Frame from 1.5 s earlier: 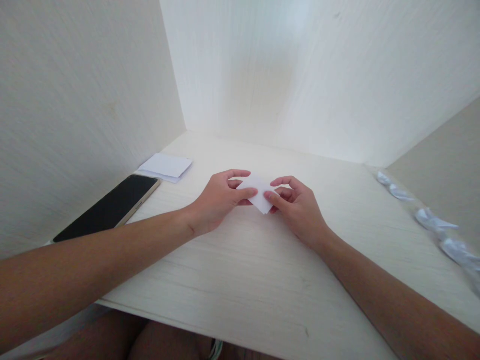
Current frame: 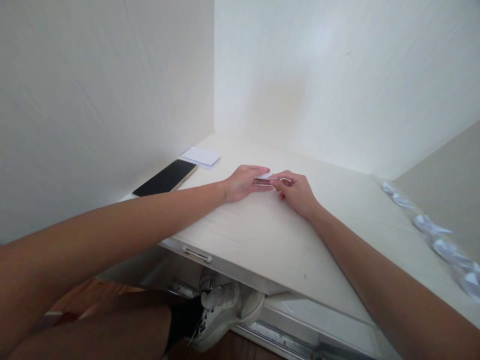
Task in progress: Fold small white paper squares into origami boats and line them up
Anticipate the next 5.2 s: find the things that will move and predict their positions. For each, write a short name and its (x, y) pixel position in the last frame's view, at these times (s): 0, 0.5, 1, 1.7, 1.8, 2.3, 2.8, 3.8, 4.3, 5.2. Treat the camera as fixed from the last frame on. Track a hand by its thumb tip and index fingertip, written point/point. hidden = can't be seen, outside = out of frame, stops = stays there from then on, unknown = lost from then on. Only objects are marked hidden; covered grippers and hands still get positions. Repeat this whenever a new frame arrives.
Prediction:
left hand: (268, 170)/(272, 170) (270, 176)/(268, 166) (270, 177)/(267, 170) (273, 180)/(273, 177) (274, 181)/(273, 178) (277, 179)/(274, 180) (285, 179)/(282, 172) (281, 174)/(280, 171) (281, 176)/(280, 171) (280, 177)/(278, 176)
right hand: (269, 180)/(269, 180) (268, 185)/(269, 180) (271, 184)/(269, 179) (273, 183)/(273, 184) (275, 185)/(273, 183) (277, 184)/(276, 184) (276, 183)/(282, 189) (281, 181)/(283, 187) (280, 181)/(282, 183) (282, 178)/(288, 173)

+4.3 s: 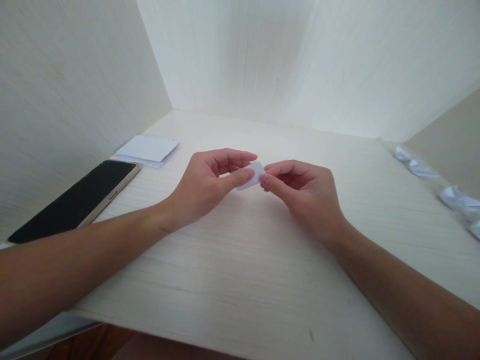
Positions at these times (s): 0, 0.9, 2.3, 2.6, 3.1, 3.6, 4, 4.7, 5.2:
left hand: (260, 169)/(259, 159) (259, 169)/(256, 169) (255, 166)/(256, 172) (255, 166)/(256, 172) (253, 166)/(254, 173) stops
right hand: (258, 176)/(264, 179) (261, 172)/(271, 162) (263, 172)/(271, 158) (263, 172)/(259, 167) (261, 170)/(256, 170) (260, 172)/(255, 170) (261, 171)/(255, 171) (261, 171)/(255, 173) (260, 173)/(254, 181)

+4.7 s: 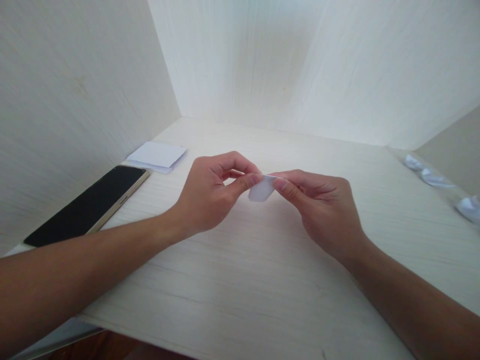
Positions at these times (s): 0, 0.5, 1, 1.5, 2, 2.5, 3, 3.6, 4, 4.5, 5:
small folded white paper square: (263, 188) (262, 190) (261, 193) (259, 195) (259, 194) (256, 179) (258, 188) (258, 188) (264, 183) (261, 179) (261, 184)
left hand: (262, 175)/(262, 181) (263, 176)/(260, 183) (264, 180)/(261, 186) (262, 182)/(259, 187) (260, 184)/(257, 186) (256, 165)/(251, 171) (256, 174)/(255, 181) (263, 191)/(259, 175) (265, 195)/(259, 178) (263, 192)/(256, 175) (264, 197)/(258, 181)
right hand: (270, 179)/(264, 181) (268, 181)/(263, 189) (265, 184)/(264, 200) (262, 187)/(269, 206) (259, 195)/(270, 211) (258, 201)/(261, 212) (260, 194)/(265, 212) (256, 193)/(264, 211) (263, 184)/(273, 202) (258, 194)/(268, 210) (261, 190)/(270, 209)

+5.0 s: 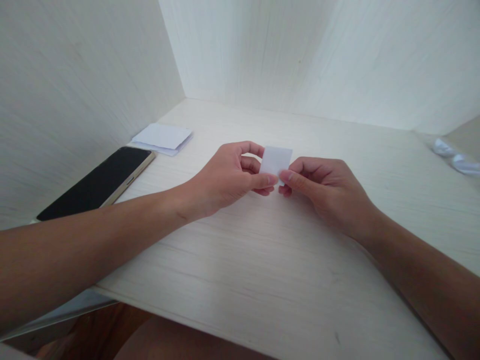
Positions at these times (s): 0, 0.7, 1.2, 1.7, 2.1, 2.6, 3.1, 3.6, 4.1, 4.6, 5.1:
small folded white paper square: (275, 165) (279, 172) (280, 171) (279, 172) (283, 168) (287, 176) (285, 178) (268, 185) (267, 186) (270, 189) (270, 190)
left hand: (277, 180)/(272, 162) (279, 186)/(275, 165) (279, 189)/(275, 165) (280, 186)/(276, 162) (284, 155)/(286, 163) (289, 161)/(287, 167) (275, 175)/(277, 153) (255, 177)/(257, 168) (257, 176)/(258, 170) (259, 178)/(271, 183) (263, 184)/(267, 193)
right hand: (276, 172)/(285, 192) (279, 168)/(288, 188) (296, 150)/(300, 164) (290, 158)/(292, 173) (290, 155)/(294, 162) (296, 147)/(286, 169) (286, 180)/(282, 160) (278, 183)/(269, 181) (270, 188)/(267, 180) (269, 186)/(266, 181) (271, 184)/(264, 184)

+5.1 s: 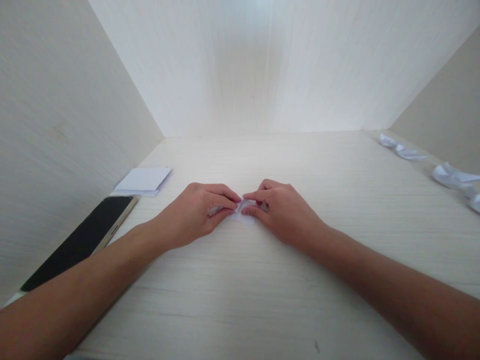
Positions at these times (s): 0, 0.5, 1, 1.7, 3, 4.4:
left hand: (234, 207)/(240, 214) (233, 206)/(242, 213) (234, 206)/(240, 214) (234, 205)/(241, 213) (234, 207)/(238, 214) (229, 208)/(225, 216)
right hand: (243, 205)/(239, 205) (245, 207)/(240, 207) (245, 208)/(242, 208) (242, 212)/(241, 209) (242, 212)/(241, 208) (242, 212)/(249, 198)

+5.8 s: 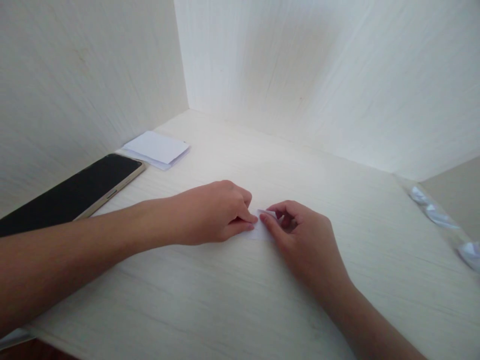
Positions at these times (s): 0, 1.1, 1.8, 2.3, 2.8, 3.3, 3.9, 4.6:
left hand: (252, 223)/(247, 232) (248, 222)/(245, 232) (247, 220)/(241, 233) (234, 219)/(237, 234) (252, 218)/(242, 231) (229, 241)/(238, 245) (226, 246)/(238, 243) (232, 239)/(251, 238)
right hand: (265, 212)/(264, 217) (268, 232)/(258, 226) (268, 238)/(254, 224) (270, 229)/(257, 230) (269, 226)/(257, 228) (270, 226)/(257, 229) (270, 225)/(256, 227) (269, 236)/(259, 234)

